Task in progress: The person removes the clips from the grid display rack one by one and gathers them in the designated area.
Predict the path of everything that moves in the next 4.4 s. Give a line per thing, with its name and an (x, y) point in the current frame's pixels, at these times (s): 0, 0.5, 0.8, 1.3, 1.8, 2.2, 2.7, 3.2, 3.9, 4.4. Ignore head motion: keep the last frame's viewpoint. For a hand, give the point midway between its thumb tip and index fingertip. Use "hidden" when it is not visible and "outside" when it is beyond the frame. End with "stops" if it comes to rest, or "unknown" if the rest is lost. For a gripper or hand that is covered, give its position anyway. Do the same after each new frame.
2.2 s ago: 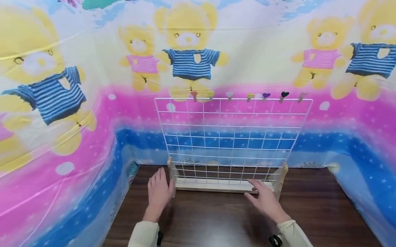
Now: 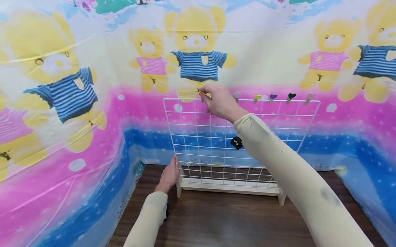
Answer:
orange heart clip: (202, 96) (202, 96) (202, 96) (202, 94) (209, 118) (218, 151) (224, 182) (223, 199) (223, 206) (222, 207)
right hand: (195, 97) (195, 97) (195, 97) (195, 94) (204, 118) (212, 148) (219, 177) (217, 193) (217, 199) (217, 199)

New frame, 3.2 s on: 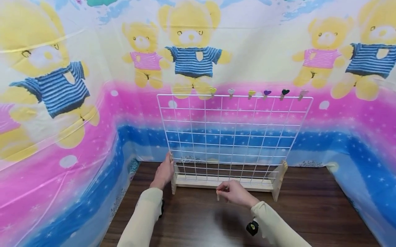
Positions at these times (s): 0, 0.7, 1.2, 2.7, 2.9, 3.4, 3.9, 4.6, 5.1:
orange heart clip: (218, 196) (218, 203) (217, 203) (216, 207) stops
right hand: (212, 189) (212, 196) (211, 195) (210, 201) (210, 201) (210, 202) (212, 200) (216, 176) (210, 166)

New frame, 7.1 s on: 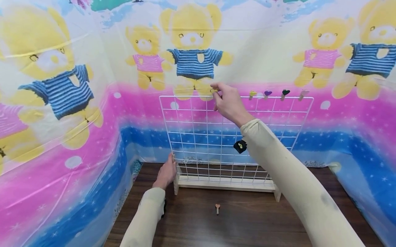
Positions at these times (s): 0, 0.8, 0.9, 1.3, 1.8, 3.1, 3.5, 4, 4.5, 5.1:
yellow heart clip: (214, 92) (214, 94) (214, 94) (221, 121) (232, 156) (229, 193) (228, 194) (227, 200) stops
right hand: (206, 92) (207, 95) (207, 94) (213, 120) (224, 155) (222, 188) (221, 190) (220, 195) stops

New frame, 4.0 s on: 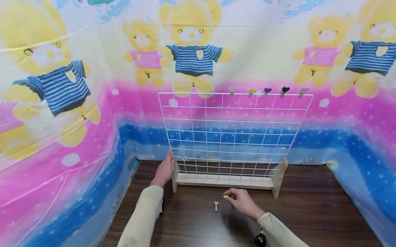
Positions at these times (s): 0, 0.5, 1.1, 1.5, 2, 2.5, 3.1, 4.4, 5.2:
yellow heart clip: (226, 198) (225, 199) (226, 199) (227, 200) (226, 207) stops
right hand: (219, 193) (219, 194) (219, 194) (220, 196) (220, 201) (219, 202) (218, 201) (226, 194) (230, 129)

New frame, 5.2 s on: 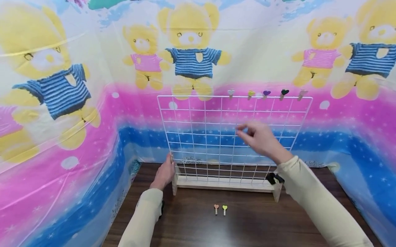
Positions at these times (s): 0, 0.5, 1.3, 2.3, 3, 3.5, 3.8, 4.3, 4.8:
white heart clip: (231, 93) (231, 93) (231, 93) (238, 127) (247, 158) (249, 164) (251, 164) (255, 166) (253, 178)
right hand: (230, 132) (222, 93) (222, 95) (230, 126) (238, 154) (240, 159) (242, 159) (247, 162) (245, 174)

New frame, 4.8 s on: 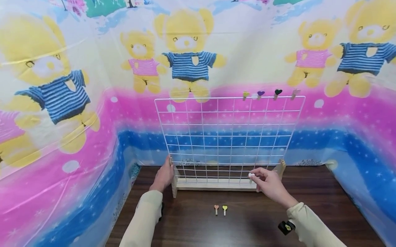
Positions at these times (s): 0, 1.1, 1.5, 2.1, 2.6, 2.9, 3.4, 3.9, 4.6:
white heart clip: (251, 178) (239, 207) (236, 210) stops
right hand: (243, 173) (232, 200) (230, 204) (229, 205) (228, 204) (228, 204) (227, 204) (230, 203) (236, 188)

